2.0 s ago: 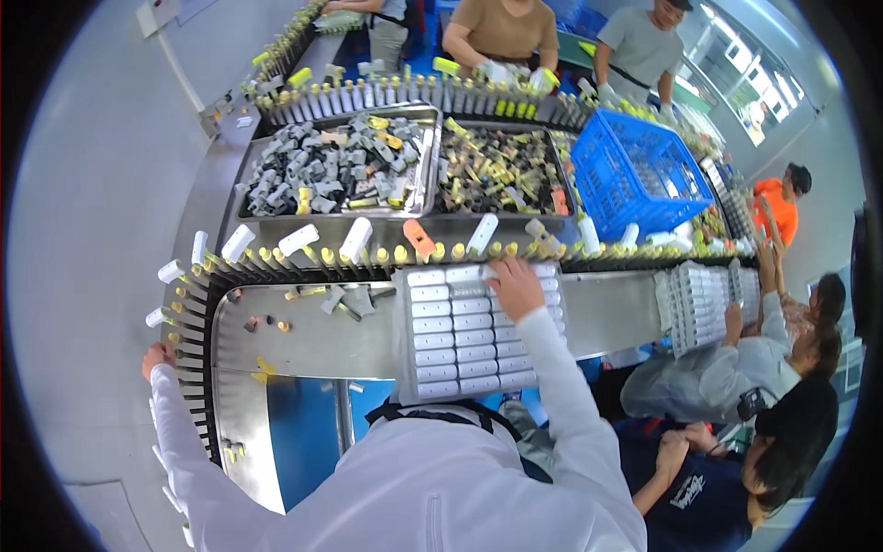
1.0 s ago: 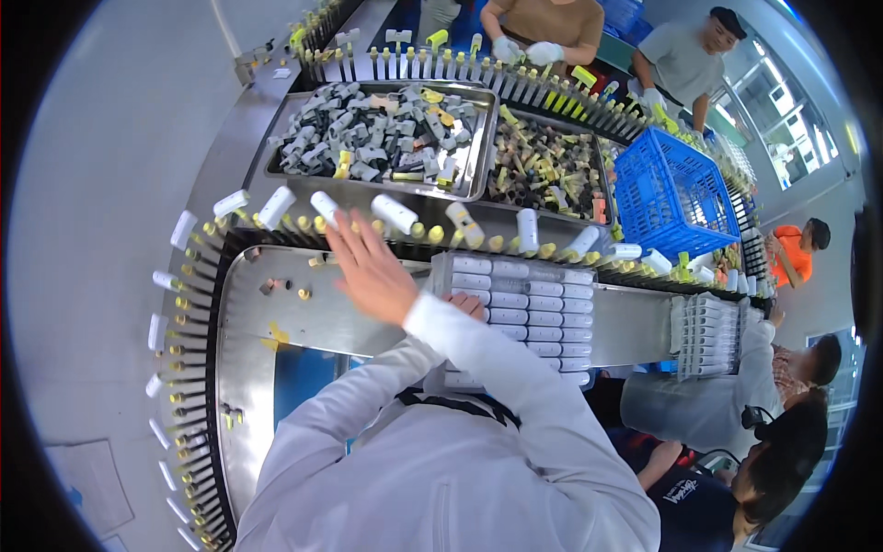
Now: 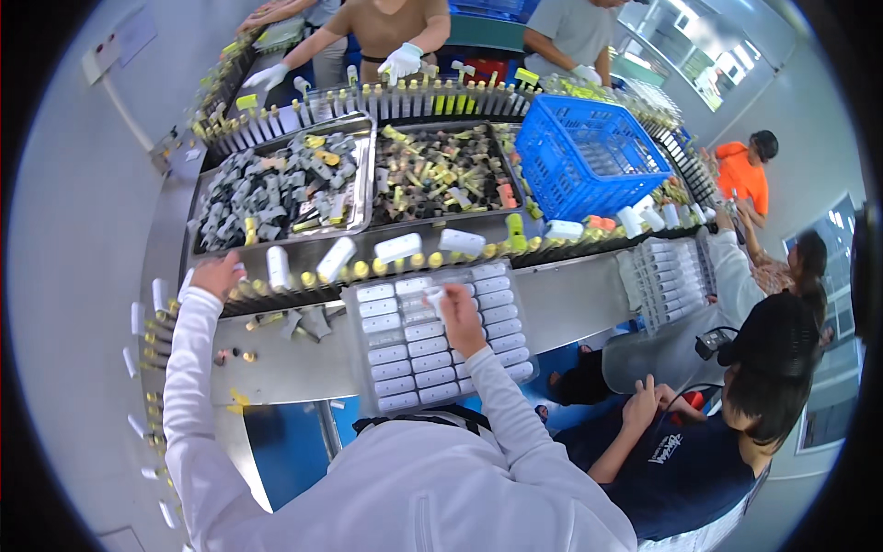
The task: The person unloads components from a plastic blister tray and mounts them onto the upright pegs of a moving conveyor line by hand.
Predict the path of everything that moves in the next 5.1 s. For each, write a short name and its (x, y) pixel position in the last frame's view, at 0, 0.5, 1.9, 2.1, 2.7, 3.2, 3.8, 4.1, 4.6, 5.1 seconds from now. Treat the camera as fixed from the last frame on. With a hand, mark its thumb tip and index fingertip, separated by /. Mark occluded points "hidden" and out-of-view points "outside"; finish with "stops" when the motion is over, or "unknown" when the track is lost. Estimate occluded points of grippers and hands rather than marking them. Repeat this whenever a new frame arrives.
white plastic shell: (237, 269) (190, 271) hidden hidden hidden hidden hidden hidden hidden hidden
white plastic shell: (435, 298) (440, 221) (371, 280) (371, 280) hidden hidden hidden hidden hidden hidden
white plastic shell: hidden hidden (394, 250) (369, 252) (356, 255) (356, 255) hidden hidden hidden hidden
white plastic shell: hidden hidden (387, 314) (389, 310) (396, 291) (450, 227) (374, 242) (338, 252) (282, 264) (282, 264)
white plastic shell: hidden hidden hidden hidden (444, 307) (445, 305) (450, 299) (469, 304) (462, 307) (482, 268)
left hand: (239, 271)/(230, 262) (194, 272)/(185, 272) (386, 322)/(379, 309) (383, 322)/(377, 309) (405, 293)/(399, 279) (459, 239)/(441, 225) (392, 241)/(373, 233) (366, 266)/(338, 248) (427, 320)/(421, 308) (435, 333)/(431, 319)
right hand: (446, 300)/(446, 290) (444, 227)/(456, 222) (391, 263)/(390, 236) (372, 281)/(375, 249) (448, 317)/(451, 306) (448, 316)/(454, 301) (458, 310)/(464, 293) (469, 306)/(475, 295) (462, 314)/(471, 296) (477, 277)/(488, 259)

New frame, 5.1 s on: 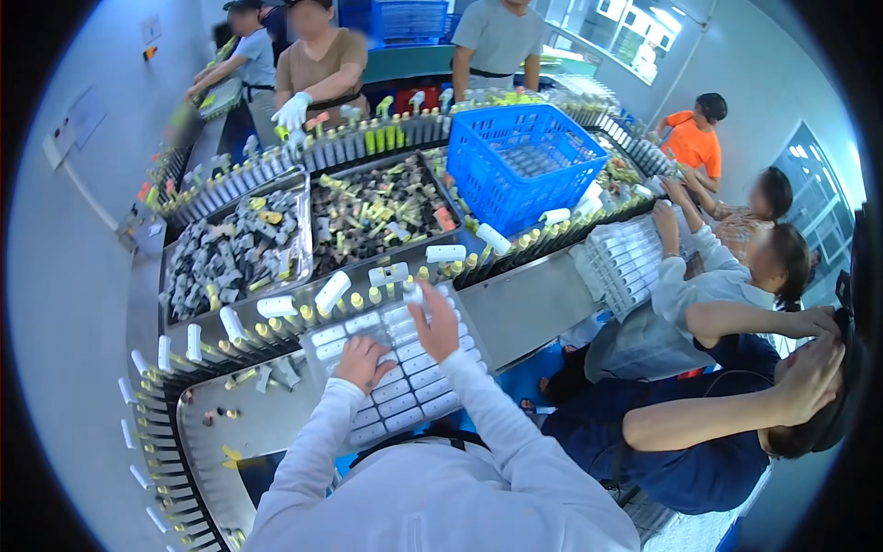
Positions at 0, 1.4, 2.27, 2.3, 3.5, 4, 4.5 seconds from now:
white plastic shell: (414, 294) (326, 295) hidden hidden hidden hidden hidden
white plastic shell: hidden (359, 339) (406, 228) (407, 230) (268, 297) (225, 317) hidden
white plastic shell: hidden (424, 300) (448, 325) (457, 322) (303, 283) (260, 306) (225, 336)
left hand: (389, 365)/(382, 353) (368, 342)/(360, 330) (439, 247)/(421, 245) (436, 248)/(417, 246) (278, 291)/(261, 289) (232, 306)/(218, 305) (226, 364)/(201, 363)
right hand: (407, 303)/(415, 285) (419, 316)/(433, 283) (435, 340)/(440, 319) (444, 327)/(449, 307) (310, 300)/(313, 285) (268, 322)/(271, 307) (306, 410)/(292, 384)

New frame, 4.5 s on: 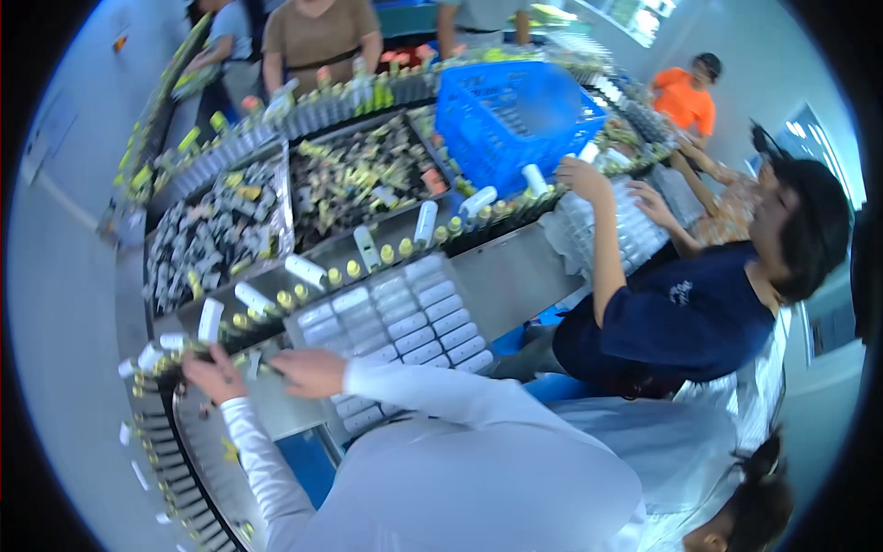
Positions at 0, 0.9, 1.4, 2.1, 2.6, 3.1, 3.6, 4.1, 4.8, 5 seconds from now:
white plastic shell: hidden hidden (298, 344) (162, 338) (127, 379) (127, 379) hidden hidden hidden hidden
white plastic shell: hidden (424, 291) (433, 272) (431, 272) (370, 249) (335, 334) hidden hidden hidden hidden
white plastic shell: hidden hidden hidden hidden hidden hidden (346, 344) (352, 327) (359, 311) (360, 313)
left hand: (213, 349)/(189, 351) (409, 330)/(399, 311) (303, 346)/(302, 338) (166, 349)/(163, 349) (196, 378)/(182, 377) (328, 347)/(327, 334) (260, 356)/(262, 353) (297, 276)/(295, 271) (217, 289)/(222, 297) (203, 304)/(215, 315)
right hand: (290, 388)/(275, 363) (420, 299)/(421, 283) (427, 278)/(431, 266) (426, 276)/(431, 265) (371, 230)/(379, 221) (331, 321)/(332, 307) (359, 350)/(345, 336) (358, 336)/(347, 315) (371, 325)/(358, 294) (369, 326)/(355, 294)

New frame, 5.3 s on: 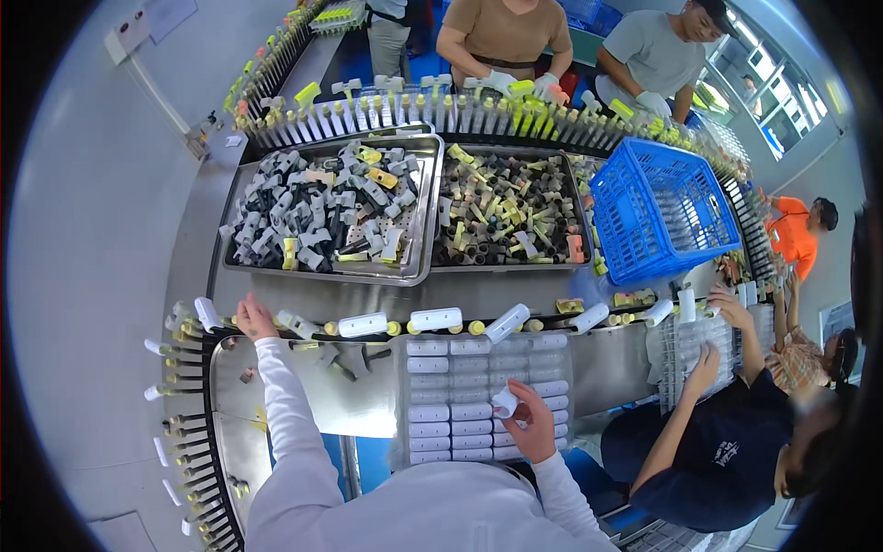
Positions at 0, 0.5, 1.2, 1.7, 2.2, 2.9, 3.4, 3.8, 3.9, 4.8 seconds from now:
white plastic shell: (505, 402) (499, 393) (489, 393) (450, 390) (521, 366) (469, 399) (439, 370) (406, 392) (415, 397) (218, 301)
white plastic shell: hidden hidden hidden hidden hidden (316, 463) (184, 500) hidden hidden hidden
left hand: (245, 294)/(252, 310) (202, 304)/(215, 318) (155, 342)/(171, 350) (174, 388)/(162, 404) (432, 436)/(427, 427) (324, 463)/(304, 459) (175, 490)/(181, 496) (185, 498)/(188, 510) (188, 505)/(189, 516) outside
right hand: (501, 418)/(507, 388) (492, 410)/(497, 382) (482, 408)/(485, 380) (447, 404)/(446, 392) (533, 366)/(523, 362) (470, 404)/(468, 391) (432, 382)/(450, 362) (402, 401)/(416, 384) (416, 407)/(423, 394) (222, 311)/(210, 286)

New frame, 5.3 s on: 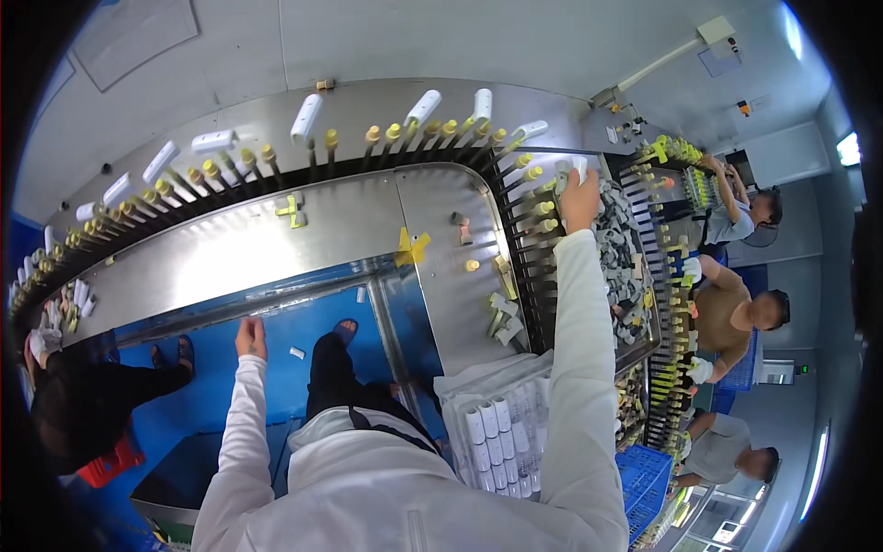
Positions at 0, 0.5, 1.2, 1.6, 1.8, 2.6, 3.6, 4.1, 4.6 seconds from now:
white plastic shell: (578, 168) (526, 126) hidden hidden hidden hidden hidden hidden hidden
white plastic shell: (297, 353) (297, 353) (297, 353) (292, 343) (286, 355) (244, 380) hidden hidden hidden
white plastic shell: (360, 294) (360, 294) (363, 287) (364, 284) (361, 298) (320, 308) (394, 227) (428, 169) (466, 111)
left hand: (260, 321)/(260, 324) (269, 391)/(269, 395) (308, 362)/(294, 364) (310, 347)/(299, 346) (304, 349)/(295, 350) (258, 355)/(263, 355) (409, 232)/(405, 222) (506, 115)/(505, 97) (476, 133)/(466, 106)
right hand: (570, 169)/(580, 164) (503, 131)/(540, 122) (354, 305)/(363, 308) (357, 298)/(368, 291) (354, 305)/(367, 302) (331, 321)/(337, 300) (438, 379)/(459, 360) (498, 442)/(509, 438) (514, 444)/(527, 438)

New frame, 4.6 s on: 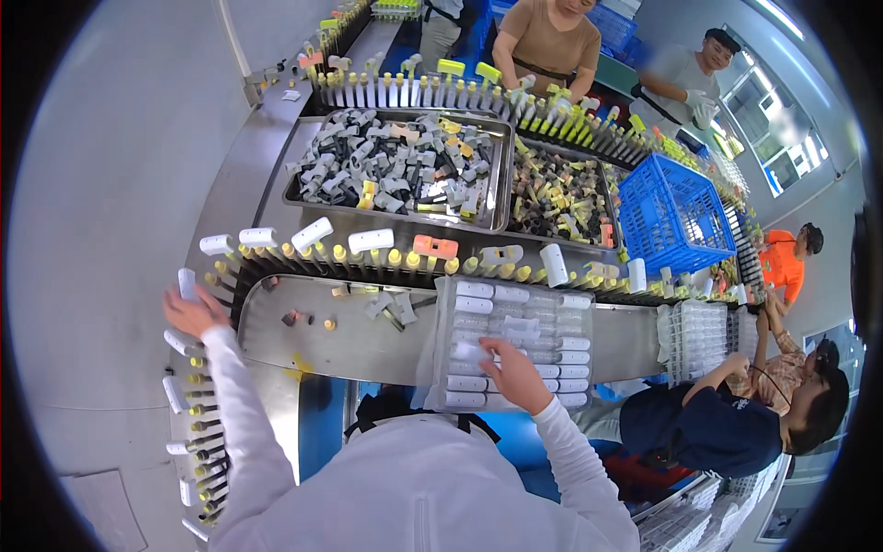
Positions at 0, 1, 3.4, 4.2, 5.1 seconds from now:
left hand: (198, 288)/(178, 291) (440, 384)/(442, 361) (444, 372)/(460, 350) (357, 195)/(346, 192) (290, 186)/(279, 185)
right hand: (475, 360)/(479, 342) (295, 296)/(286, 250) (333, 218)/(347, 192) (446, 264)/(451, 256) (394, 172)/(390, 167)

